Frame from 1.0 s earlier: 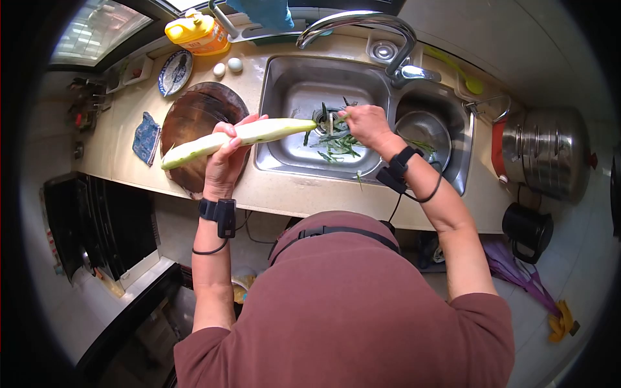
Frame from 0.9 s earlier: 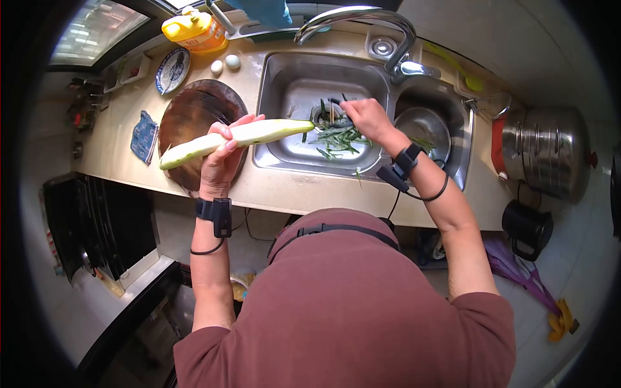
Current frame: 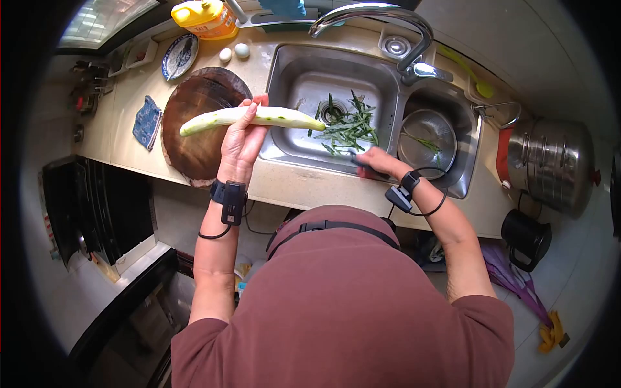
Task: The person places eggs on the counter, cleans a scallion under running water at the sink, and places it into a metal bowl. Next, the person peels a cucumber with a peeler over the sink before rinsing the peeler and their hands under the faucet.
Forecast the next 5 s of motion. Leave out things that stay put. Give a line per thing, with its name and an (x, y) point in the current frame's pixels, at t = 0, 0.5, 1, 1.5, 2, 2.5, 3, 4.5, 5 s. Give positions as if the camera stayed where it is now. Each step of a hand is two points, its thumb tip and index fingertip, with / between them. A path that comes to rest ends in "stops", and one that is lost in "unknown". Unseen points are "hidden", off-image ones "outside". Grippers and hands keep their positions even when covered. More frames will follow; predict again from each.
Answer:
long peeled cucumber: (252, 115) (239, 113) (254, 115) (247, 112) (244, 113) (248, 115) (242, 111) (308, 116) (308, 116)
blue-gray vegetable peeler: (359, 161) (326, 119) (349, 128) (310, 132) (362, 125) (327, 116) (348, 118) (317, 80) (299, 76)
left hand: (248, 104)/(247, 101) (255, 98)/(254, 100) (276, 112)/(265, 106) (275, 104)/(267, 107) (254, 105)/(248, 102) (252, 105)/(247, 104) (248, 102)/(245, 102) (288, 88)/(302, 88) (291, 70)/(294, 66)
right hand: (355, 156)/(361, 169) (329, 117)/(336, 127) (353, 123)/(362, 128) (315, 120)/(327, 125) (355, 122)/(366, 130) (332, 110)/(343, 116) (351, 111)/(359, 119) (320, 78)/(322, 79) (301, 71)/(306, 69)

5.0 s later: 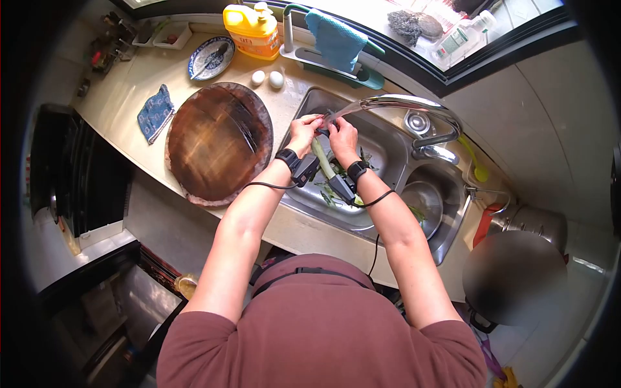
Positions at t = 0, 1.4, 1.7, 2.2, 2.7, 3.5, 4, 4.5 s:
blue-gray vegetable peeler: (325, 127) (339, 135) (340, 137) (338, 141) (364, 144) (363, 128) (366, 70) (360, 72)
curved chrome faucet: (415, 103) (415, 103) (411, 110) (415, 118) stops
left hand: (320, 118)/(323, 115) (328, 112)/(338, 121) (334, 124)/(338, 125) (329, 132)/(334, 132) (329, 156)/(328, 159) (316, 151)/(317, 152) (318, 157)/(321, 158) (318, 155)/(322, 156)
right hand: (329, 123)/(334, 122) (368, 116)/(383, 101) (386, 110)/(383, 99) (354, 138)/(366, 124) (369, 149)/(369, 155) (374, 136)/(376, 137) (373, 77)/(377, 76) (377, 91)/(382, 85)

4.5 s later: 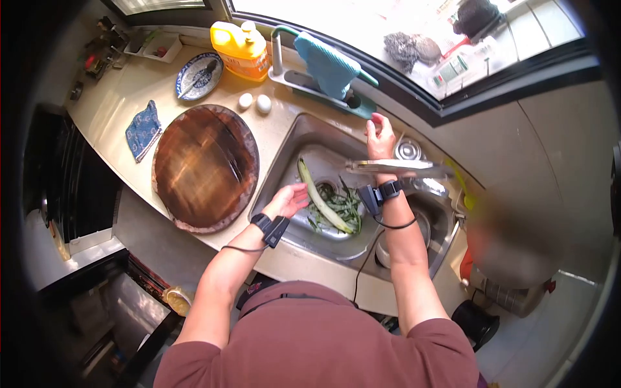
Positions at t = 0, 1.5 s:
long peeled cucumber: (318, 201) (322, 221)
left hand: (305, 185)/(308, 185) (333, 226)/(329, 228)
right hand: (367, 122)/(373, 115) (382, 224)/(389, 220)

